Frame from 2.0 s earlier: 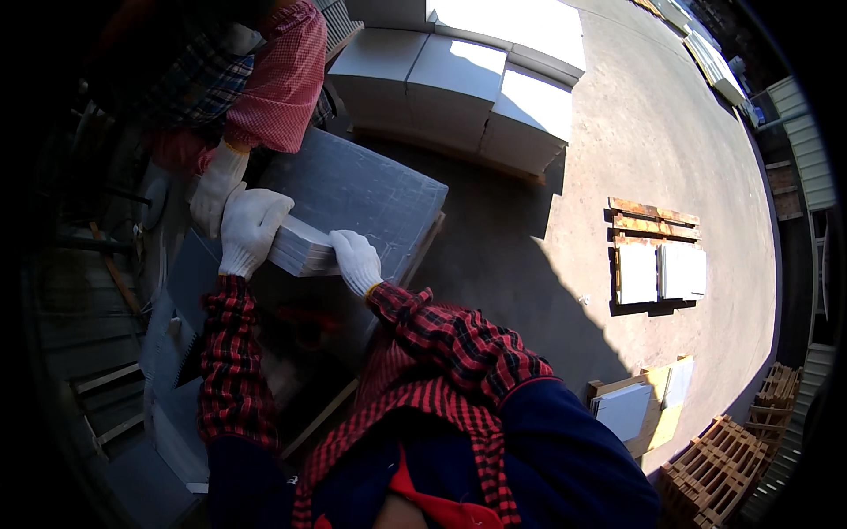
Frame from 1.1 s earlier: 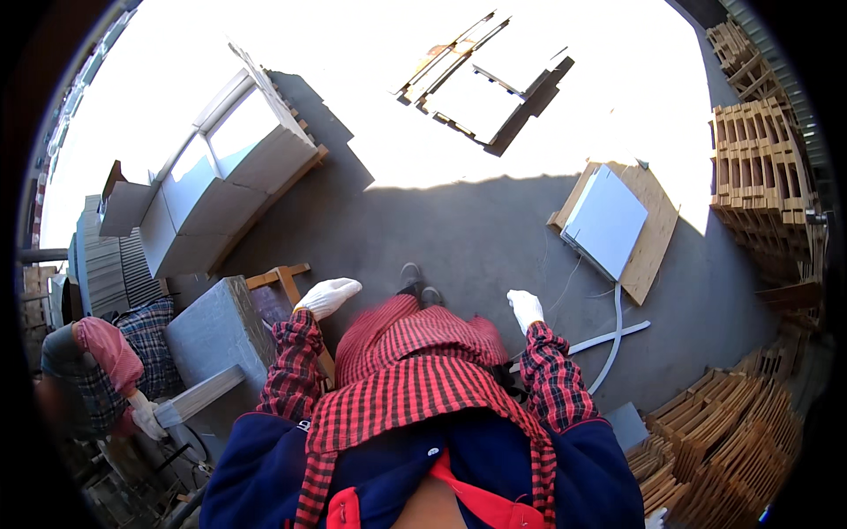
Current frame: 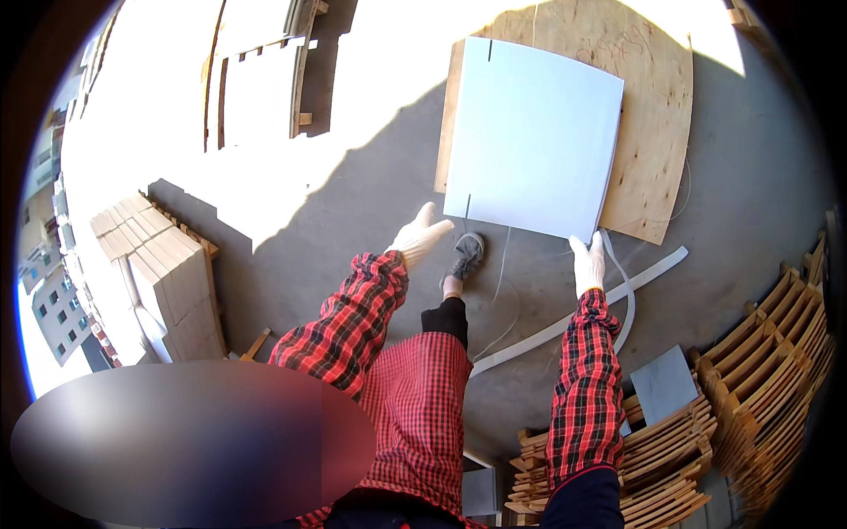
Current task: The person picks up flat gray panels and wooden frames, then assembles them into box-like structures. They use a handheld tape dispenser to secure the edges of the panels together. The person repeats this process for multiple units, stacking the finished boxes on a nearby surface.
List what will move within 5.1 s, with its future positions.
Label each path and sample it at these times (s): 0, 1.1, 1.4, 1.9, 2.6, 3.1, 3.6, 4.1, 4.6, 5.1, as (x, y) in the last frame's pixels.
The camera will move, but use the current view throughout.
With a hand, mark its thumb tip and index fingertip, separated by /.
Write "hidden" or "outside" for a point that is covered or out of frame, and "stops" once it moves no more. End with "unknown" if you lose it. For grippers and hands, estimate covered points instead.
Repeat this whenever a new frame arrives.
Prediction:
white cardboard box: (533, 138) (431, 319) (289, 431) (256, 498) (234, 516) (235, 507) (235, 500) (235, 506) (231, 501) (229, 495)
left hand: (449, 225)/(426, 208) (358, 339)/(352, 311) (275, 436)/(284, 426) (285, 526)/(281, 519) outside (252, 517)/(253, 513) (254, 507)/(245, 513) (259, 528)/(259, 522) (251, 527)/(246, 528) (248, 511)/(244, 510)
right hand: (572, 237)/(595, 234) (553, 341)/(564, 323) (354, 448)/(355, 403) (219, 489)/(210, 485) (198, 491)/(196, 486) (207, 493)/(205, 487) (212, 484)/(210, 491) (203, 496)/(202, 488) (210, 489)/(204, 476) (210, 488)/(208, 490)

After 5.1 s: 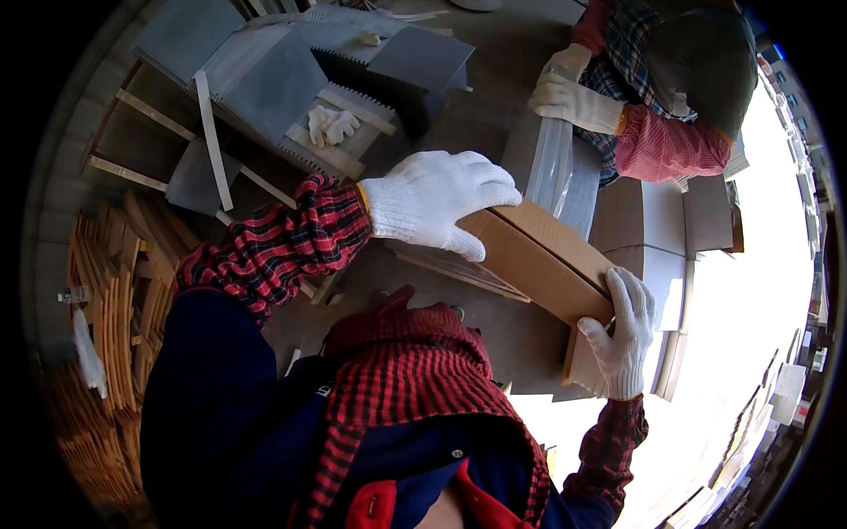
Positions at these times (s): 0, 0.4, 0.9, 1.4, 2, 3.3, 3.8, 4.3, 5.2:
white cardboard box: (543, 262) (531, 281) (548, 274) (483, 252) (498, 273) (519, 307) (541, 323) (524, 345) (676, 326)
left hand: (478, 247)/(509, 196) (478, 252)/(478, 235) (431, 270)/(431, 222) (428, 255)/(427, 223) (403, 293)/(431, 264) (530, 299)/(536, 297) (530, 310)/(538, 305) (552, 341)/(561, 332) (623, 365)/(638, 343)
right hand: (581, 317)/(612, 277) (576, 312)/(593, 306) (620, 319)/(640, 304) (545, 269)/(558, 250) (541, 266)/(565, 237) (554, 287)/(555, 277) (458, 275)/(472, 254) (536, 377)/(588, 359) (555, 407)/(588, 407)

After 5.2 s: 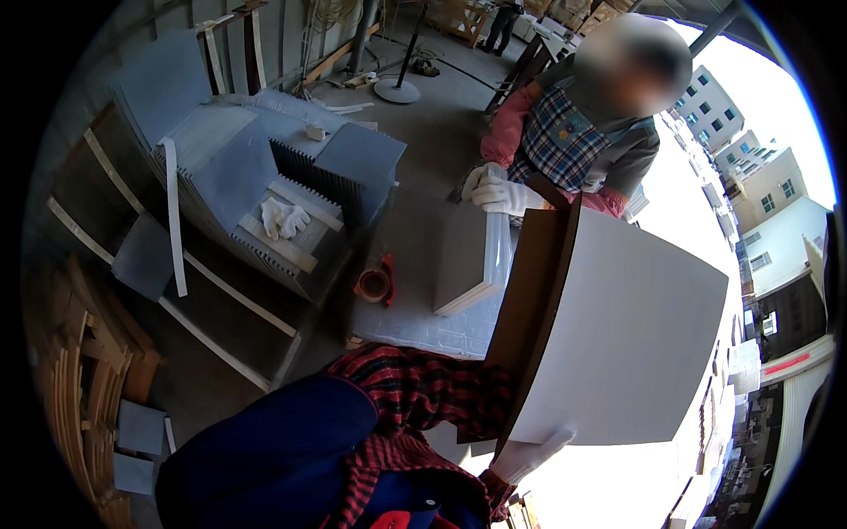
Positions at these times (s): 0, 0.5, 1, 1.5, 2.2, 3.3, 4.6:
white cardboard box: (609, 331) (632, 339) (627, 332) (591, 295) (561, 221) (525, 189) (484, 234)
left hand: (580, 367)/(585, 351) (530, 224)/(541, 224) (539, 188)/(546, 192) (528, 175)/(531, 181) (495, 159)/(500, 154) (558, 115)/(543, 120) (506, 154)/(497, 158)
right hand: (541, 415)/(562, 410) (571, 423)/(574, 406) (507, 380)/(534, 372) (485, 325)/(514, 324) (473, 286)/(487, 288) (536, 248)/(593, 266) (513, 303)/(517, 296)

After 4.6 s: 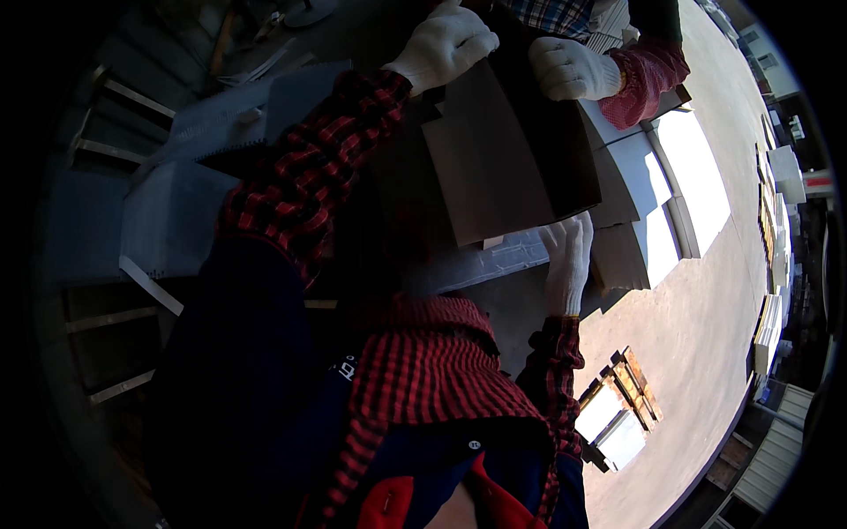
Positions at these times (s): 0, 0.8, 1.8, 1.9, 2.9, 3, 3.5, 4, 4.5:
red tape dispenser: (404, 238) (404, 238) (404, 238) (404, 238) (404, 238) (404, 238) (404, 238) (420, 243) (467, 247)
left hand: (494, 40)/(482, 47) (502, 57)/(486, 63) (494, 108)/(486, 68) (503, 112)/(495, 72) (489, 121)/(489, 112) (488, 122)/(489, 113) (318, 168)/(326, 159) (334, 179)/(347, 184) (412, 191)/(439, 240)
right hand: (575, 230)/(574, 207) (505, 247)/(514, 240) (541, 186)/(549, 170) (542, 186)/(549, 169) (519, 215)/(537, 181) (522, 212)/(537, 182) (506, 267)/(517, 243) (423, 249)/(432, 239) (494, 261)/(497, 220)

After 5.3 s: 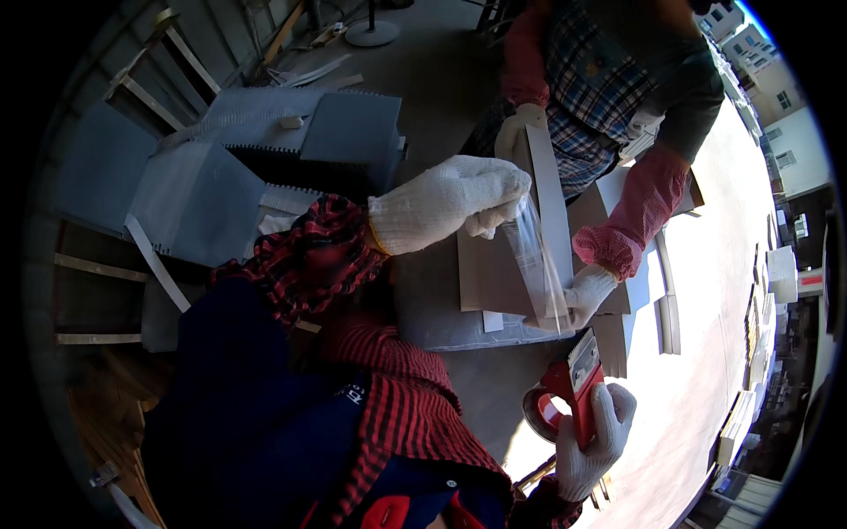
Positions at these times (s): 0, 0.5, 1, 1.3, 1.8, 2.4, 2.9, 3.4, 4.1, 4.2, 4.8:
white cardboard box: (519, 245) (519, 245) (519, 245) (519, 245) (519, 245) (514, 245) (507, 219) (516, 223) (517, 218) (514, 221) (512, 239)
red tape dispenser: (566, 390) (554, 203) (544, 198) (543, 199) (554, 268) (548, 389) (540, 362) (491, 408) (461, 355) (457, 347) (432, 304)
left hand: (524, 176)/(506, 217) (523, 113)/(512, 115) (508, 158)/(508, 162) (493, 154)/(499, 136) (410, 246)/(423, 256) (509, 249)/(568, 246) (546, 324)/(567, 286) (549, 308)/(573, 299) (518, 311)/(532, 298) (510, 309)/(525, 298) (493, 304)/(499, 325)
right hand: (559, 419)/(595, 387) (557, 244)/(580, 209) (537, 252)/(564, 216) (533, 256)/(567, 216) (548, 317)/(575, 276) (531, 404)/(555, 384) (530, 380)/(547, 357) (493, 405)/(500, 405) (427, 314)/(442, 311) (453, 334)/(459, 333) (520, 277)/(573, 237)

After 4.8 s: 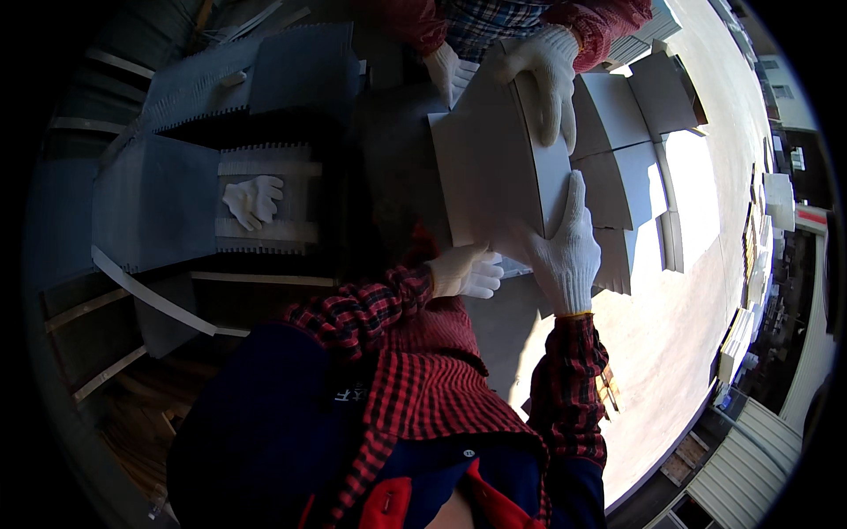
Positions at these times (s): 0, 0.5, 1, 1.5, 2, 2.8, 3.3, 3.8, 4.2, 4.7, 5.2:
white cardboard box: (503, 165) (520, 173) (514, 167) (448, 140) (472, 156) (532, 176) (531, 202) (532, 179) (541, 181) (538, 215) (527, 216)
stack of gray panels: hidden hidden hidden (463, 139) (487, 156) (547, 176) hidden hidden hidden hidden hidden
left hand: (490, 242)/(499, 261) (486, 223)/(499, 213) (472, 218)/(472, 214) (545, 240)/(498, 222) (539, 277)/(500, 252) (559, 245)/(549, 209) (559, 188)/(568, 153) (549, 167)/(540, 147) (543, 158)/(538, 141) (527, 221)/(577, 217) (521, 226)/(558, 222)
right hand: (520, 224)/(579, 176) (558, 228)/(605, 180) (598, 212)/(595, 191) (501, 230)/(496, 229) (510, 252)/(508, 246) (554, 234)/(542, 225) (569, 214)/(563, 180) (558, 225)/(566, 184) (553, 225)/(584, 196) (525, 258)/(570, 243) (518, 262)/(567, 250)

